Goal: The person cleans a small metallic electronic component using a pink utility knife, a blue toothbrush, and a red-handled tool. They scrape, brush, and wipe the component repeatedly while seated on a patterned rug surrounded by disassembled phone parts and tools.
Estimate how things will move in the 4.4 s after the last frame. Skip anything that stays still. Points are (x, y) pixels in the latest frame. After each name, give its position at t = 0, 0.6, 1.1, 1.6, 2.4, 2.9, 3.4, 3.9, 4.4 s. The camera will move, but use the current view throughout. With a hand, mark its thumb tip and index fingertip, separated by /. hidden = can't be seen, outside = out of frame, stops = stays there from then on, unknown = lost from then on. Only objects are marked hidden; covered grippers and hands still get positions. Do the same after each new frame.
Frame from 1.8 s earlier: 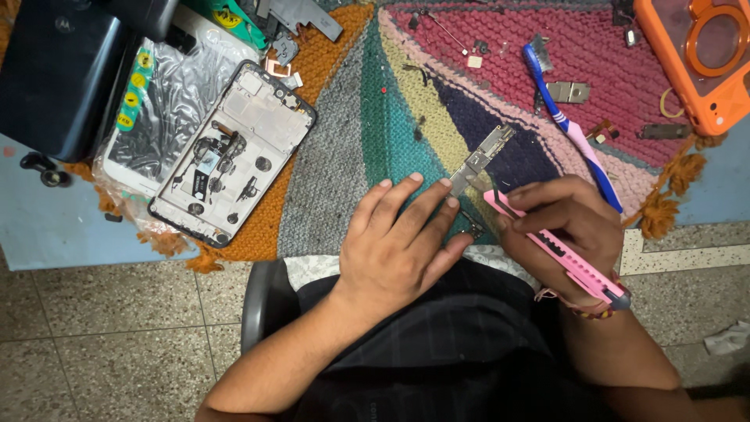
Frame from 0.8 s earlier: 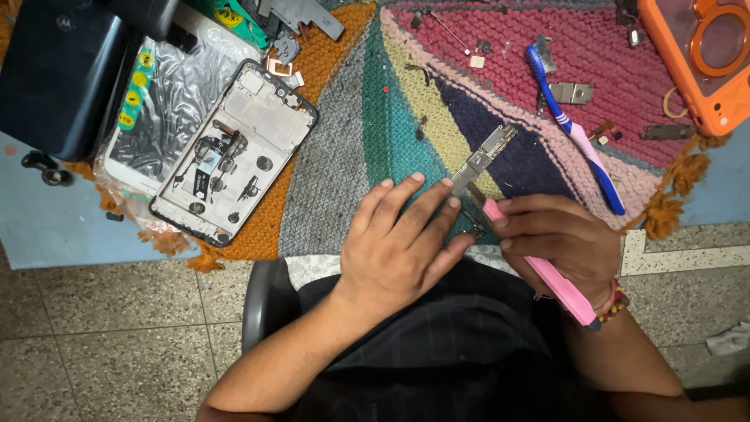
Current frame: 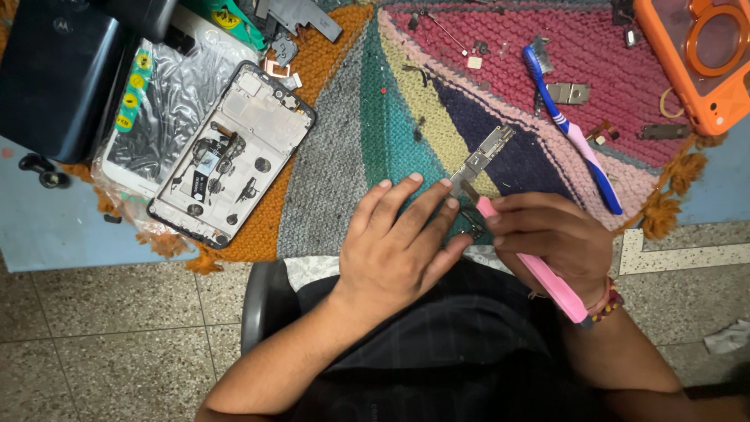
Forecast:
right hand: (489, 239)/(503, 236) (491, 236)/(508, 239) (495, 234)/(510, 237) (496, 230)/(511, 234) (500, 227)/(518, 234) (499, 227)/(517, 234) (499, 228)/(517, 234) (497, 232)/(510, 235) (492, 245)/(504, 248)

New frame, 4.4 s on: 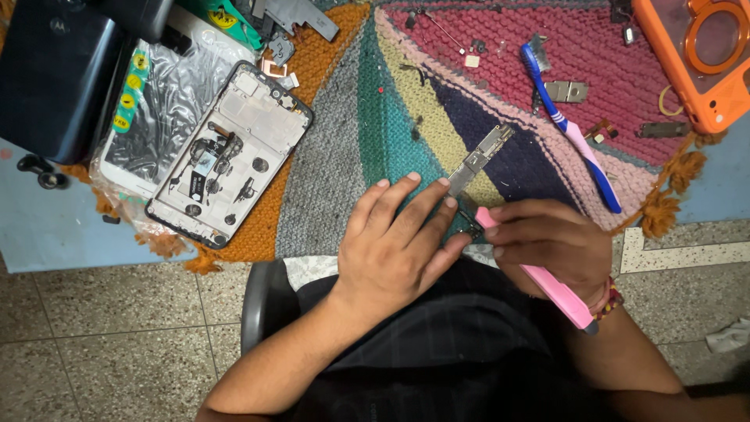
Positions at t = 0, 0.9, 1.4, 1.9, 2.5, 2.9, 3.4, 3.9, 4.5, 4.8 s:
pink utility knife: (536, 270) (541, 266) (536, 268) (539, 265) (540, 264) (565, 247) (570, 243) (565, 245) stops
right hand: (491, 245)/(502, 248) (492, 240)/(506, 240) (491, 241)/(505, 246) (493, 241)/(505, 243) (492, 242)/(506, 243) (504, 228)/(525, 225) (504, 213)/(534, 218) (502, 217)/(530, 222) stops

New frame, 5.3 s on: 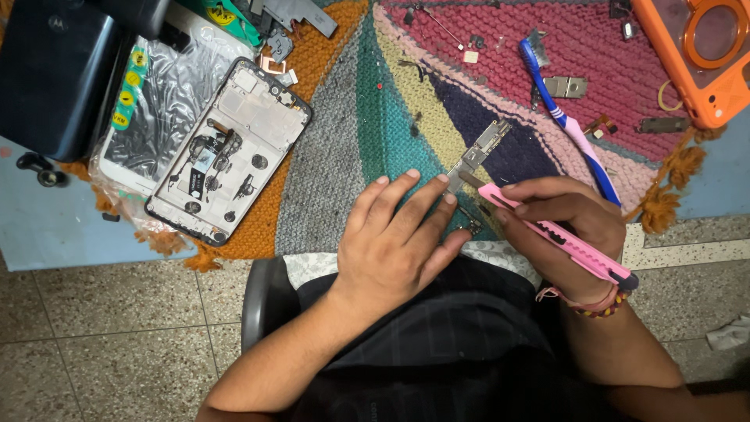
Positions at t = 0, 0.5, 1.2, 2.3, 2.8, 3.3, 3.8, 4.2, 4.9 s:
pink utility knife: (557, 236) (562, 238) (565, 234) (560, 238) (559, 242) (562, 239) (550, 247) (527, 257) (526, 255)
right hand: (501, 218)/(524, 217) (502, 215)/(529, 218) (507, 215)/(531, 219) (499, 213)/(527, 217) (499, 219)/(524, 221) (504, 214)/(528, 219) (495, 221)/(517, 229) (483, 248)/(493, 242) (487, 244)/(495, 239)

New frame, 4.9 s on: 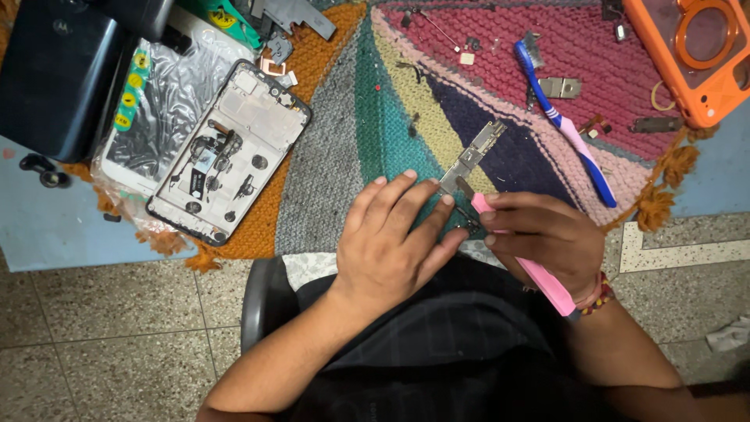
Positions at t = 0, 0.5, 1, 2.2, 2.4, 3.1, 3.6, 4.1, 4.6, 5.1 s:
pink utility knife: (524, 256) (529, 257) (529, 255) (529, 256) (524, 254) (514, 251) (523, 253) (525, 253) (532, 253) (600, 154)
right hand: (485, 244)/(493, 239) (485, 241)/(495, 239) (483, 241)/(493, 237) (484, 236)/(494, 233) (483, 234)/(491, 233) (491, 252)/(483, 236) (486, 246)/(487, 237) (479, 241)/(489, 236) (492, 236)/(501, 230) (574, 171)/(591, 128)

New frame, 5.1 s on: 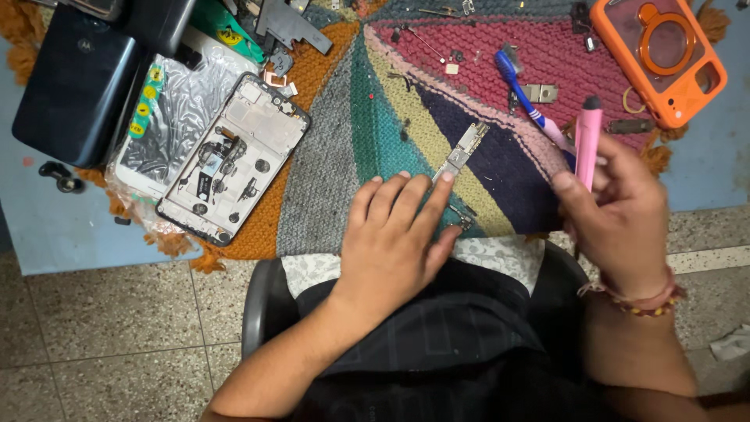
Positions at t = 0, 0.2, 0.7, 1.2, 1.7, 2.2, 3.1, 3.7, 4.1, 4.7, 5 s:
pink utility knife: (586, 158) (610, 115) (596, 103) stops
blue and pink toothbrush: (545, 124) (545, 124) (553, 128) (510, 217) (539, 190) (527, 187) (516, 212) (532, 200) (519, 210) (593, 132) (593, 125)
left hand: (455, 230)/(447, 178) (454, 232)/(453, 191) (458, 231)/(450, 203) stops
right hand: (563, 174)/(577, 136) (585, 146)/(614, 105) (554, 154)/(569, 125) (535, 241)/(507, 210) (546, 223)/(523, 196) (538, 221)/(511, 194) (540, 231)/(513, 202) (548, 226)/(524, 193) (543, 234)/(515, 203) (589, 155)/(599, 118) (589, 149)/(603, 117)

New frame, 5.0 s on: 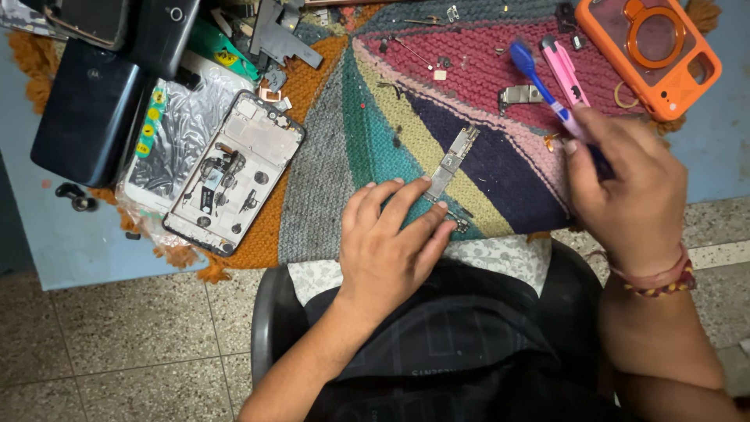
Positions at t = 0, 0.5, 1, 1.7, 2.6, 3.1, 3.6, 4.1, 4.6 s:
pink utility knife: (575, 96) (578, 98) (633, 149) (584, 111) (562, 101) (559, 103) (585, 128) (602, 59) (587, 33)
blue and pink toothbrush: (570, 121) (523, 136) (523, 136) (523, 136) (523, 136) (523, 136) (523, 136) (578, 124) (538, 93)
left hand: (450, 228)/(441, 206) (450, 227)/(440, 207) (448, 227)/(439, 205) (450, 227)/(439, 206) (450, 227)/(441, 205) (450, 227)/(440, 204) (454, 228)/(435, 205) (458, 235)/(435, 203) (459, 247)/(439, 202)
right hand: (572, 145)/(582, 114) (581, 125)/(604, 92) (589, 158)/(581, 140) (519, 139)/(537, 117) (500, 132)/(517, 111) (500, 135)/(517, 112) (499, 153)/(540, 130) (592, 90)/(617, 44) (549, 78)/(571, 42)

